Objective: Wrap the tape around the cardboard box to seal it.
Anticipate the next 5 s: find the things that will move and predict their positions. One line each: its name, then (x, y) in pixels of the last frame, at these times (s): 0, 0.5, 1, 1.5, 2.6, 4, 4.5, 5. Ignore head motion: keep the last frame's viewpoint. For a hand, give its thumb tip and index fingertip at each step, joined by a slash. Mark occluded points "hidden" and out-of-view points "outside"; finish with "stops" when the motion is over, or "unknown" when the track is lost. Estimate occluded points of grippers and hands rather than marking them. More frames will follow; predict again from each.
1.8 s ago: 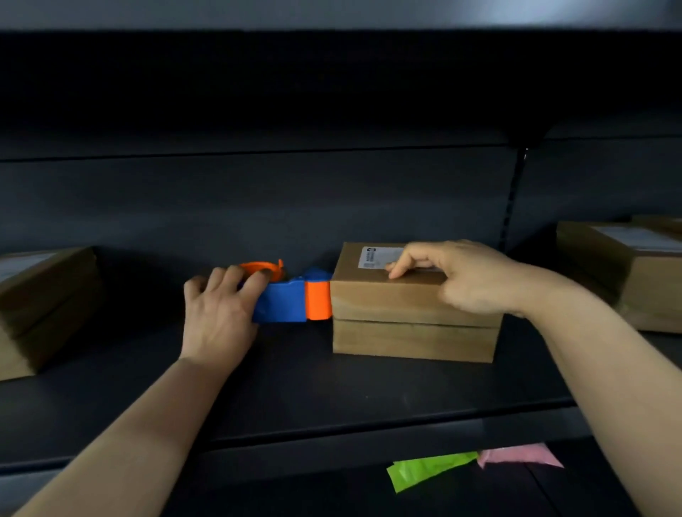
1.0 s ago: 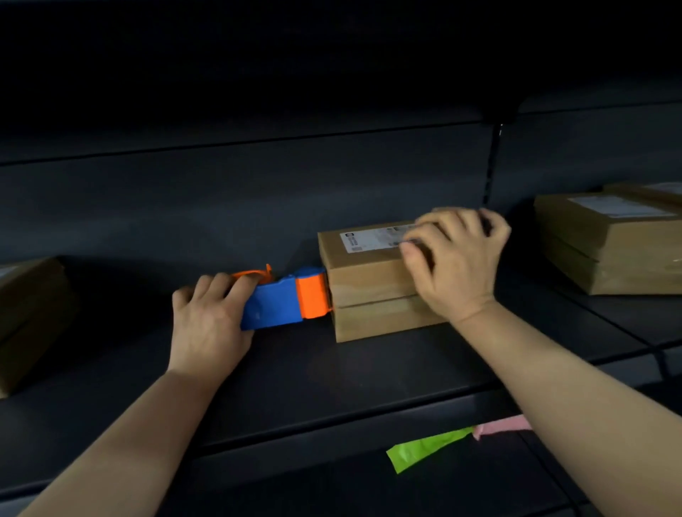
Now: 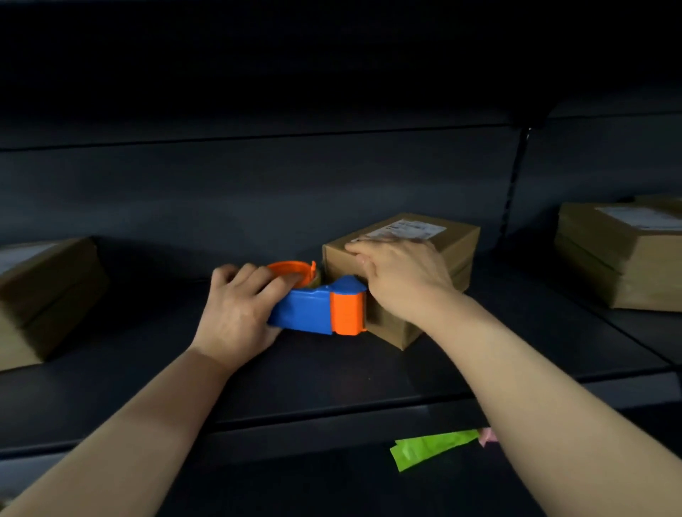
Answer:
cardboard box with white label: (403, 275) (406, 281) (406, 277) (405, 272) (406, 269) (390, 271) (385, 274) (392, 271)
blue and orange tape dispenser: (304, 303) (271, 287) (274, 288) (278, 289) (280, 290) (271, 278) (276, 283) (288, 290)
left hand: (288, 305)/(297, 271) (243, 301)/(259, 258) (251, 301)/(261, 263) (259, 297)/(265, 262) (262, 297)/(268, 262) (246, 299)/(255, 255) (257, 291)/(262, 256) (278, 300)/(271, 270)
right hand: (360, 252)/(345, 235) (395, 255)/(368, 250) (395, 271)/(375, 251) (358, 282)/(389, 249) (355, 314)/(345, 268) (394, 294)/(375, 243) (383, 309)/(365, 245) (387, 247)/(375, 231)

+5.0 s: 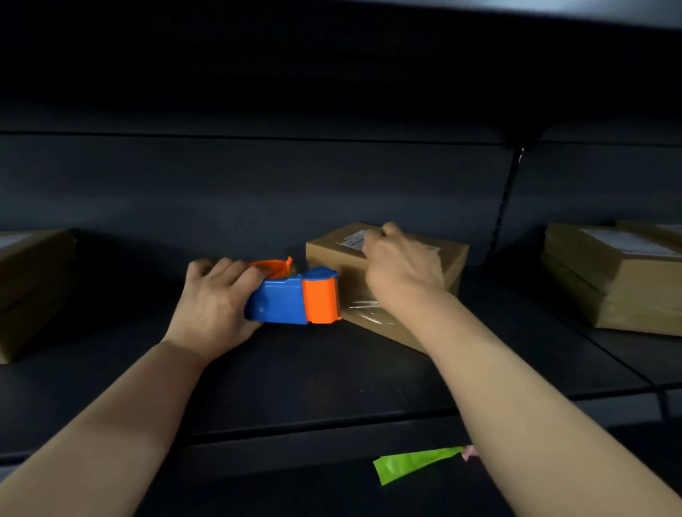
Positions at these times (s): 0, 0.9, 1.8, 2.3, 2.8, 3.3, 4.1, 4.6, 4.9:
cardboard box with white label: (387, 281) (394, 285) (404, 279) (407, 276) (402, 281) (413, 288) (415, 290) (413, 286) (408, 284)
blue and orange tape dispenser: (280, 295) (246, 280) (273, 288) (273, 289) (283, 300) (269, 292) (292, 282) (285, 288) (277, 288)
left hand: (270, 306)/(264, 274) (215, 304)/(233, 261) (243, 303)/(255, 267) (245, 305)/(259, 267) (262, 300)/(266, 273) (236, 305)/(249, 271) (258, 292)/(272, 271) (251, 306)/(261, 277) (243, 309)/(257, 276)
right hand: (384, 257)/(372, 240) (381, 252)/(368, 241) (373, 250)/(380, 248) (315, 243)/(334, 230) (351, 265)/(338, 250) (364, 253)/(369, 244) (385, 268)/(376, 243) (424, 323)/(372, 246) (345, 307)/(352, 240)

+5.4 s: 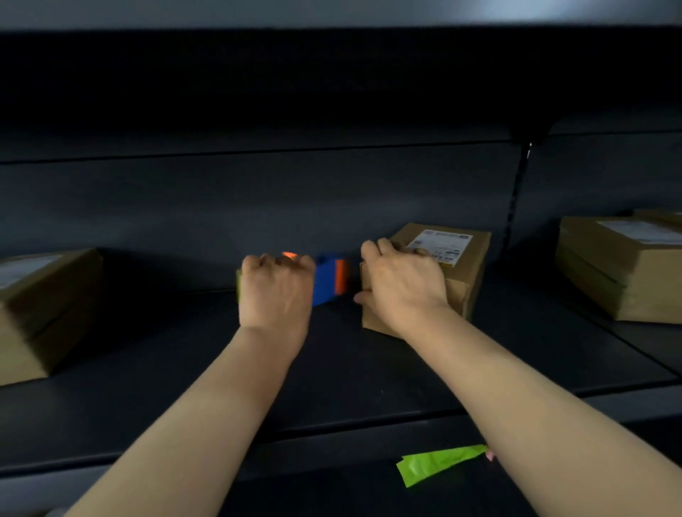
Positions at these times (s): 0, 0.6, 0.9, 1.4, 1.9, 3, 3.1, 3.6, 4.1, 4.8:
cardboard box with white label: (426, 278) (436, 289) (428, 287) (420, 285) (393, 283) (393, 283) (395, 282) (423, 297) (421, 292) (434, 267)
blue and orange tape dispenser: (304, 280) (296, 293) (274, 305) (289, 303) stops
left hand: (285, 280)/(297, 254) (321, 302)/(298, 283) (347, 309)/(347, 293) (425, 303)/(378, 273) (346, 306)/(323, 266) (341, 293)/(317, 268) (352, 287)/(325, 269) (375, 264)/(380, 278) (434, 334)/(380, 269) (410, 287)/(388, 263)
right hand: (352, 288)/(367, 251) (377, 294)/(382, 270) (366, 274)/(380, 255) (444, 299)/(462, 279) (490, 280)/(480, 268) (531, 262)/(508, 284) (503, 257)/(502, 253) (491, 247)/(442, 270) (432, 324)/(446, 273) (494, 275)/(487, 244)

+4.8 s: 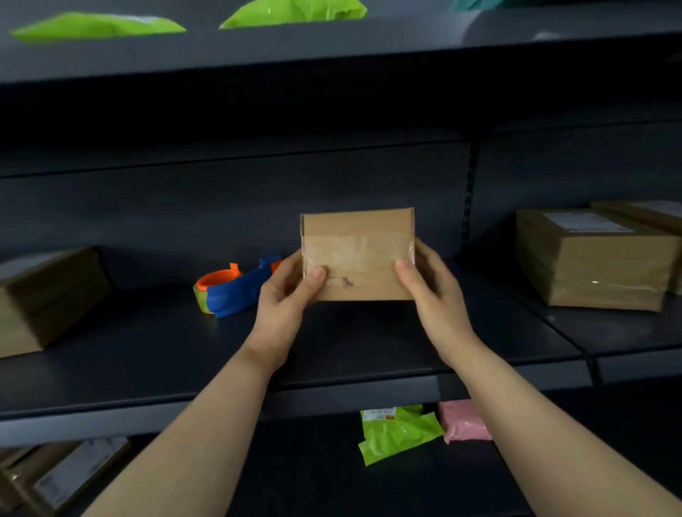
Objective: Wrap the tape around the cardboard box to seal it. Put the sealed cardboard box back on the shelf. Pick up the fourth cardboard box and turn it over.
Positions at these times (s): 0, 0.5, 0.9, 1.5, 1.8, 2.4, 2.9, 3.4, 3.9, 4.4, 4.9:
cardboard box with white label: (358, 255) (357, 240) (369, 246) (363, 275) stops
blue and orange tape dispenser: (237, 289) (237, 289) (237, 289) (239, 283) (243, 283) (161, 338) (225, 345) (281, 323) (258, 321) (228, 344) (226, 329)
left hand: (329, 271)/(321, 253) (337, 255)/(327, 238) (338, 267)/(333, 240) (258, 285)/(242, 258) (248, 291)/(231, 275) (143, 348)/(163, 317) (233, 390)/(218, 320) (280, 363)/(269, 295) (259, 359)/(244, 297) (231, 341)/(221, 322) (214, 321)/(193, 332)
right hand: (396, 259)/(405, 234) (409, 237)/(409, 219) (424, 246)/(415, 231) (405, 285)/(413, 258) (350, 301)/(326, 298) (251, 282)/(231, 303) (315, 322)/(305, 323) (380, 308)/(376, 310) (422, 305)/(421, 305) (368, 329)/(372, 326) (398, 316)/(392, 309)

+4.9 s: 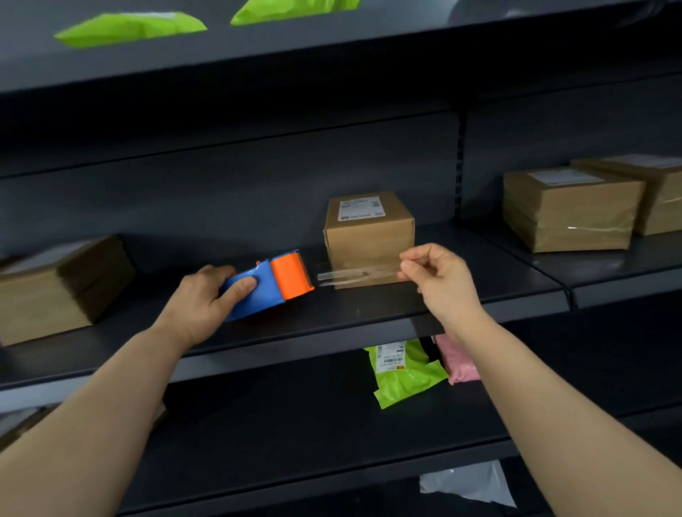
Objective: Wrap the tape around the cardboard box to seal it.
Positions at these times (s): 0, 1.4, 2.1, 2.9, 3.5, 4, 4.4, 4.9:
cardboard box with white label: (370, 239) (370, 239) (370, 239) (370, 239) (370, 239) (358, 236) stops
blue and orange tape dispenser: (259, 287) (299, 293) (306, 291) (308, 288) (301, 287) (281, 282) stops
left hand: (249, 280)/(228, 294) (294, 289)/(268, 291) (299, 288)/(275, 282) (303, 284)/(279, 280) (299, 284)/(272, 283) (284, 282)/(262, 275) (282, 284)/(265, 275) (284, 284)/(262, 280)
right hand: (405, 265)/(400, 258) (423, 276)/(432, 270) (421, 273)/(428, 264) (411, 271)/(423, 263) (422, 262)/(423, 210) (374, 279)/(354, 215) (354, 284)/(355, 219) (344, 279)/(362, 223)

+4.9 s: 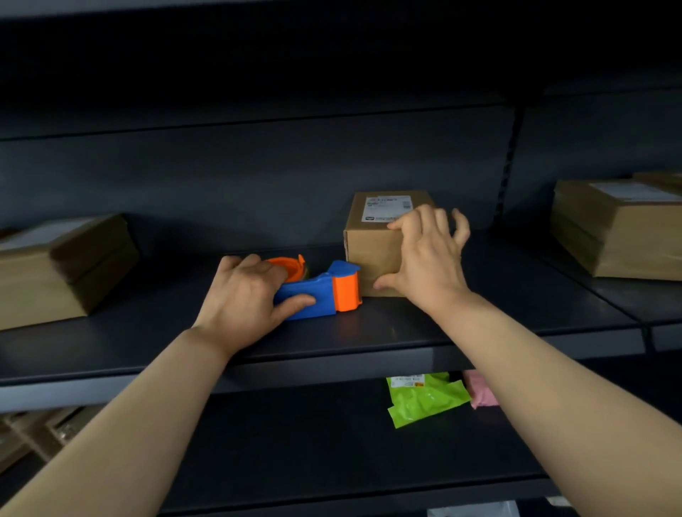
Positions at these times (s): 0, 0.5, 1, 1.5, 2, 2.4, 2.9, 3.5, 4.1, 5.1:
cardboard box with white label: (392, 243) (394, 240) (400, 242) (400, 240) (407, 238) (407, 235) (400, 245) (408, 251) (437, 248) (425, 239)
blue and orange tape dispenser: (305, 291) (304, 289) (279, 286) (296, 281) (298, 278) (299, 280) (329, 296) (318, 286) (307, 277) (338, 279)
left hand: (308, 291)/(281, 282) (312, 312)/(284, 277) (284, 309)/(256, 277) (306, 303)/(278, 274) (309, 300)/(280, 273) (308, 299)/(281, 271) (333, 318)/(310, 280) (324, 306)/(302, 274) (312, 298)/(292, 264) (351, 303)/(335, 254)
right hand: (374, 289)/(402, 227) (366, 289)/(371, 224) (363, 298)/(385, 223) (406, 288)/(384, 211) (405, 294)/(399, 211) (357, 254)/(367, 216) (379, 234)/(379, 198) (409, 233)/(399, 218) (451, 234)/(437, 222) (381, 224)/(363, 213)

